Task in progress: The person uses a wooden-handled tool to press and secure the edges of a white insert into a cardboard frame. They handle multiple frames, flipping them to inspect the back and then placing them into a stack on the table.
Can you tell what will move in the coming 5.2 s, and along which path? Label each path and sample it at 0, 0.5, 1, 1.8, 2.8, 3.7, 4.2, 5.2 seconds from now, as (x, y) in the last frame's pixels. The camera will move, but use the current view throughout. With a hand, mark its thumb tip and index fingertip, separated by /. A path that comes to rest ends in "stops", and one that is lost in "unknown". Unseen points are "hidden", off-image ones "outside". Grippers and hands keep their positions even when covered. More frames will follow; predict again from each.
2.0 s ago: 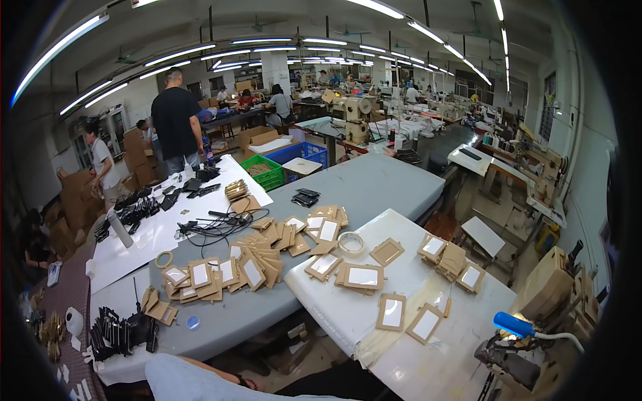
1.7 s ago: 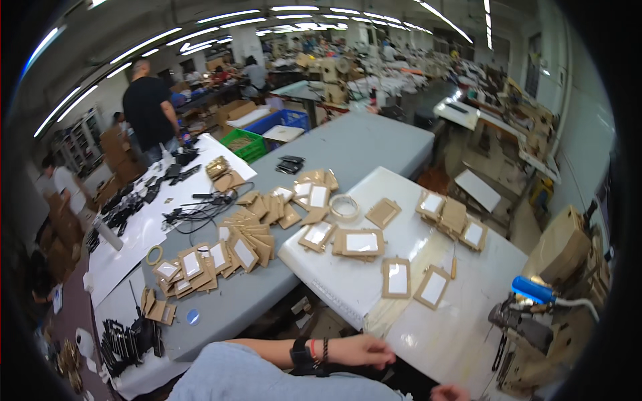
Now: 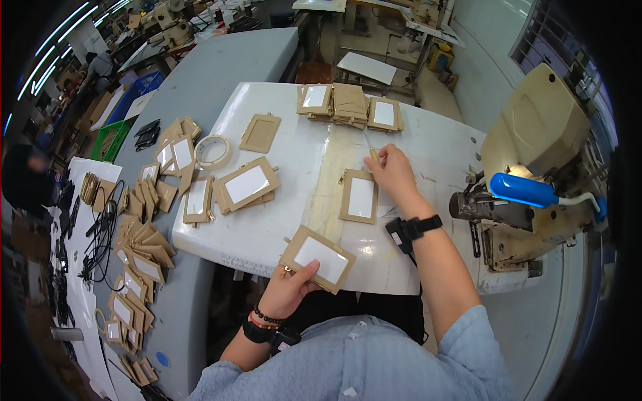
tan card holder frame with white insert: (318, 260) (321, 281) (359, 288) (343, 285) (347, 279) (354, 288) stops
wooden-handled awl: (373, 153) (410, 255) (436, 256) (372, 283) (460, 273) (451, 263) (418, 283) (412, 288)
left hand: (313, 263)/(316, 248) (318, 293)/(320, 265) (360, 290)/(359, 267) (353, 292)/(353, 269) (351, 288)/(353, 270) (362, 297)/(365, 274) (361, 294)/(363, 271) (361, 296)/(366, 275)
right hand: (373, 161)/(384, 158) (417, 265)/(410, 250) (435, 252)/(427, 253) (367, 289)/(370, 286) (452, 280)/(454, 280) (458, 252)/(446, 270) (404, 281)/(398, 285) (400, 289)/(392, 287)

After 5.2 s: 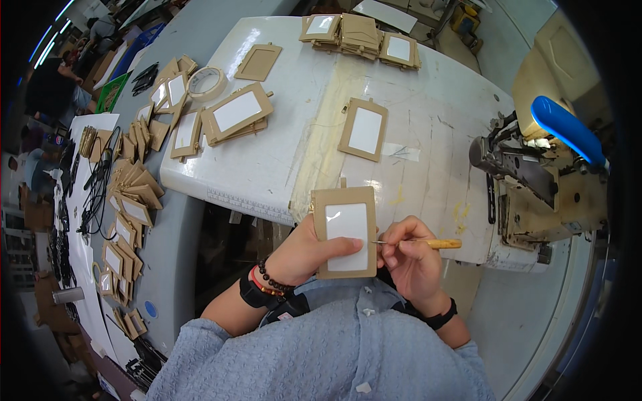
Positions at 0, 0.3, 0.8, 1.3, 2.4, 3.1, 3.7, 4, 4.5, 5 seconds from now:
left hand: (358, 246)/(366, 221) (357, 245)/(365, 219) (356, 244)/(361, 214) (356, 244)/(361, 221) (351, 243)/(355, 218) (355, 245)/(358, 223) (351, 244)/(356, 224) stops
right hand: (405, 242)/(395, 239) (404, 241)/(395, 238) (400, 238)/(392, 236) (398, 247)/(391, 246) (398, 252)/(395, 249) (397, 249)/(392, 250) (402, 250)/(397, 249) (400, 253)/(394, 253) (398, 251)/(393, 252) (399, 259)/(394, 259)

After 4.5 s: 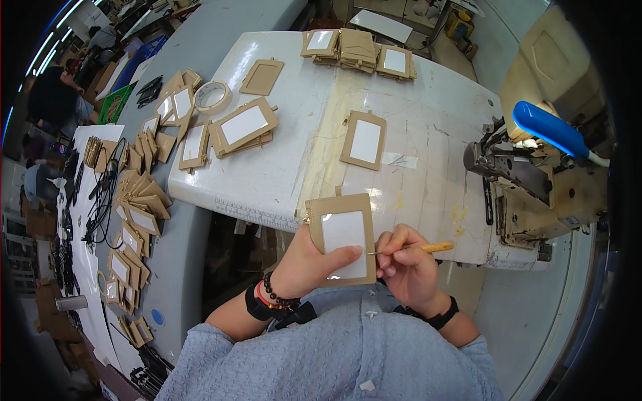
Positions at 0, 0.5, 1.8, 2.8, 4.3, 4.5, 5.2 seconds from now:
tan card holder frame with white insert: (342, 240) (345, 241) (380, 232) (384, 250) (378, 248) stops
wooden-handled awl: (413, 249) (419, 252) (442, 238) (423, 275) (408, 264) stops
left hand: (356, 249)/(357, 230) (357, 250)/(358, 233) (305, 251)/(350, 219) (369, 251)/(377, 236) (360, 246)/(371, 235) (358, 247)/(370, 236) (354, 245)/(368, 235)
right hand: (400, 253)/(395, 253) (401, 260)/(395, 260) (410, 225)/(407, 218) (405, 266)/(400, 258) (394, 257)/(387, 253) stops

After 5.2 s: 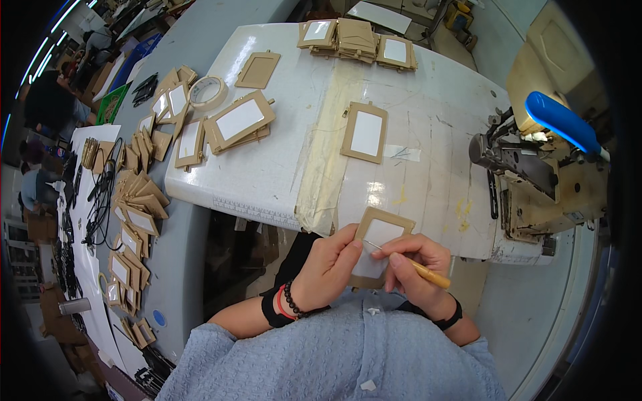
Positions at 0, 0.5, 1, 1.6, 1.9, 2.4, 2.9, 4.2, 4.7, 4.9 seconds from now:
tan card holder frame with white insert: (379, 248) (379, 247) (377, 246) (378, 250) (379, 251) (378, 253) (376, 249) (366, 248) stops
wooden-handled awl: (409, 264) (407, 263) (394, 278) (414, 276) (409, 277) (406, 276) (390, 286) (394, 262) (387, 256) (388, 256)
left hand: (357, 242)/(371, 232) (357, 243)/(371, 233) (358, 246)/(366, 230) (354, 247)/(367, 237) (354, 248)/(368, 241) (353, 249)/(366, 242) (353, 250)/(363, 239) (344, 243)/(359, 236) stops
right hand: (394, 259)/(387, 253) (393, 259)/(385, 254) (378, 263)/(379, 254) (395, 264)/(388, 263) (391, 268)/(384, 264) (389, 269)/(382, 263) (375, 270)/(377, 264) (385, 268)/(383, 241) (388, 262)/(380, 244) (390, 262)/(380, 243)

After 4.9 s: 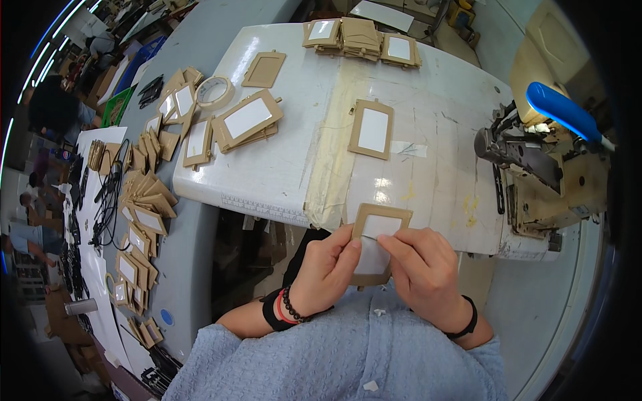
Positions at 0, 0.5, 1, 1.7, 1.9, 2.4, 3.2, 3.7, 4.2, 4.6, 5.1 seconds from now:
tan card holder frame with white insert: (377, 245) (379, 250) (380, 242) (380, 245) (378, 244) (376, 236) (402, 243) stops
wooden-handled awl: (397, 251) (400, 250) (400, 253) (396, 254) (408, 255) (430, 252) (433, 264) (431, 263) (427, 266) (414, 279) (436, 253)
left hand: (355, 242)/(367, 235) (356, 247)/(369, 229) (357, 240)/(371, 229) (355, 243)/(368, 231) (353, 240)/(368, 234) (355, 234)/(369, 226) (382, 241)/(393, 228) (378, 243)/(391, 236) (377, 241)/(388, 229) (378, 245)/(385, 224) (378, 248)/(388, 229)
right hand: (399, 256)/(389, 237) (399, 261)/(389, 240) (398, 260)/(386, 237) (396, 259)/(382, 239) (396, 265)/(383, 243) (433, 252)/(393, 237) (417, 255)/(410, 251) (416, 254)/(408, 252) (408, 255)/(401, 253) (401, 261)/(396, 255) (417, 243)/(407, 245)

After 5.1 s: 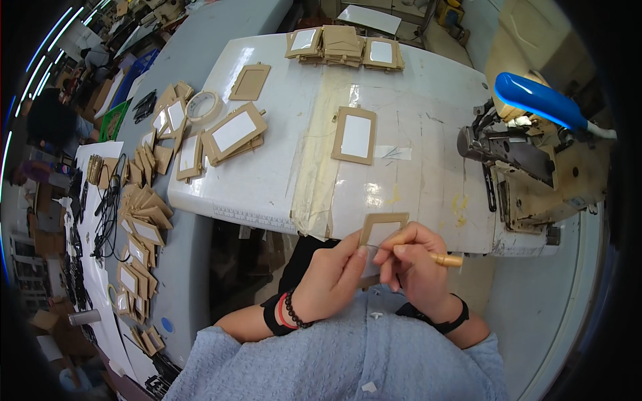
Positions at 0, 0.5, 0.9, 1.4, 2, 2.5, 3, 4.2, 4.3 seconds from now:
wooden-handled awl: (420, 256) (410, 271) (410, 270) (406, 274) (410, 256) (411, 269) (410, 269) (421, 250) (421, 254)
left hand: (362, 252)/(372, 233) (355, 249)/(370, 244) (353, 250)/(368, 246) (354, 251)/(370, 244) (352, 249)/(365, 235) (352, 248)/(370, 240) (353, 248)/(370, 240) (362, 262)/(370, 251) (362, 262)/(371, 249)
right hand: (400, 246)/(390, 249) (394, 262)/(384, 260) (393, 262)/(382, 260) (389, 264)/(380, 260) (390, 245)/(381, 248) (391, 257)/(382, 255) (390, 258)/(379, 256) (401, 246)/(391, 248) (400, 252)/(389, 253)

